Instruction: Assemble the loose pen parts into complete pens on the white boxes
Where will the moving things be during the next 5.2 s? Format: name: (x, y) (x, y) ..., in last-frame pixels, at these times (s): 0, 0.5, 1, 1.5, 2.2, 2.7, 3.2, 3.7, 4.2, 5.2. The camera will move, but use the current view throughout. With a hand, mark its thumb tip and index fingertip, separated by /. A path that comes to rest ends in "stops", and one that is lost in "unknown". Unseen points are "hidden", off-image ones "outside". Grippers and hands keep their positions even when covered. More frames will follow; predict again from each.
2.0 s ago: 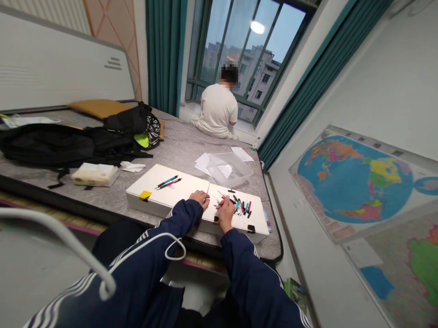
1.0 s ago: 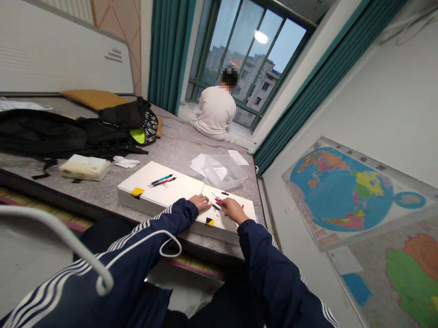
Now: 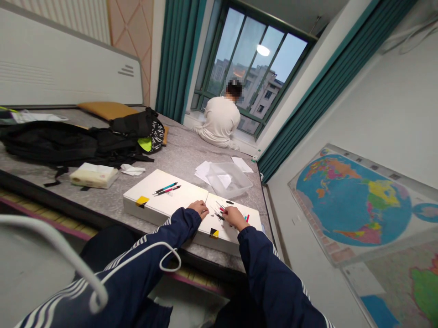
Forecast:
black pen grip section: (220, 217) (220, 216) (218, 207) (209, 205) stops
left hand: (208, 212)/(208, 212) (210, 215)/(208, 214) (211, 215)/(212, 203) (206, 208)/(207, 207) stops
right hand: (225, 215)/(223, 217) (223, 218)/(223, 219) (221, 210)/(219, 209) (218, 208)/(218, 208) (221, 205)/(220, 205) (216, 205)/(214, 205) (220, 203)/(219, 203) (222, 213)/(221, 213) (225, 207)/(225, 207) (226, 204)/(224, 204)

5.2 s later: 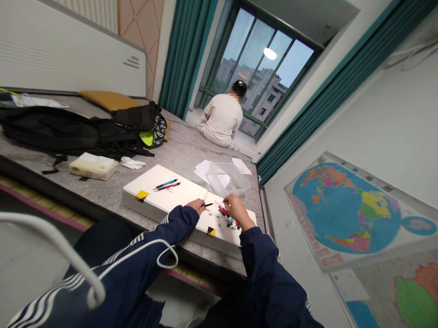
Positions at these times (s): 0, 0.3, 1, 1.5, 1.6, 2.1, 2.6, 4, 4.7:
black pen grip section: (208, 205) (208, 205) (208, 206) (210, 206) (209, 206) (209, 204) (207, 205) (200, 197) (200, 197)
thin pen refill: (222, 203) (218, 203) (215, 204) (215, 204) (214, 205) (216, 201) (212, 204) hidden hidden
left hand: (205, 207)/(204, 207) (205, 208)/(204, 207) (205, 208)/(205, 207) (206, 208)/(205, 207) (206, 208)/(206, 207) (206, 207)/(206, 206) (205, 207)/(206, 206) (200, 200)/(202, 198) (200, 201)/(201, 198)
right hand: (226, 204)/(223, 204) (223, 203)/(221, 204) (218, 204)/(216, 205) (217, 205)/(215, 203) (215, 206)/(213, 203) (217, 200)/(218, 202) (216, 202)/(216, 204) (215, 211)/(215, 208) (234, 217)/(233, 217)

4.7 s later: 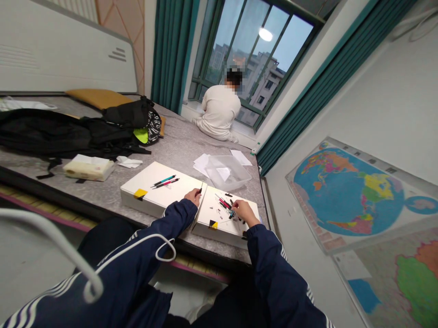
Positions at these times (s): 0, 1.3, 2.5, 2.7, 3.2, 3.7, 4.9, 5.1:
right hand: (235, 208)/(234, 209) (230, 202)/(228, 203) (247, 211)/(246, 213) (253, 213)/(251, 214) (258, 217)/(254, 220) (256, 218)/(253, 221) (253, 217)/(250, 219) (245, 213)/(243, 212)

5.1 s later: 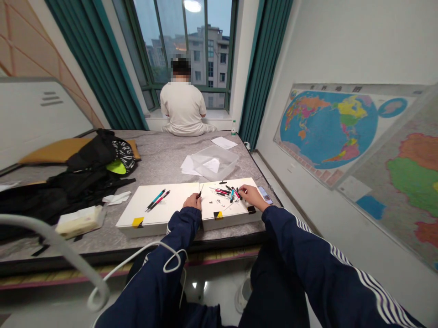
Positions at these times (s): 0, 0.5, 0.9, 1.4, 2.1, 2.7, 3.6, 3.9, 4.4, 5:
teal pen barrel: (232, 194) hidden hidden hidden (205, 195) stops
right hand: (240, 192)/(239, 192) (232, 194)/(228, 196) (231, 193)/(229, 195) (227, 191)/(225, 191) (209, 193)/(208, 192) (231, 195)/(229, 196) (230, 191)/(228, 191) (218, 188)/(215, 187) (214, 189)/(212, 188) (242, 179)/(242, 181)

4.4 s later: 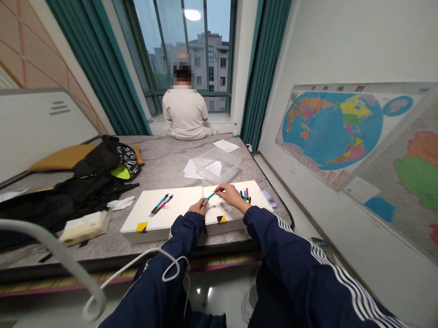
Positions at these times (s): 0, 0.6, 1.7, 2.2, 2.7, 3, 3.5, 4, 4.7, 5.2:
right hand: (217, 192)/(215, 191) (245, 182)/(245, 184) (224, 204)/(224, 201) (212, 188)/(216, 191) (212, 190)/(215, 192) (219, 186)/(219, 186) (235, 210)/(235, 209) (236, 205)/(235, 206) (214, 190)/(212, 190) (210, 192)/(209, 192)

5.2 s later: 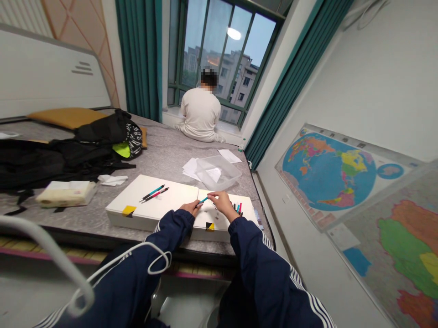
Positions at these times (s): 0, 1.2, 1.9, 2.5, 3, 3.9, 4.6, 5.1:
teal pen barrel: (204, 200) (199, 199) (197, 198) (197, 198) (193, 196) stops
right hand: (208, 196)/(207, 196) (216, 207)/(217, 199) (206, 211)/(208, 203) (203, 212)/(207, 202) (202, 210)/(203, 207) stops

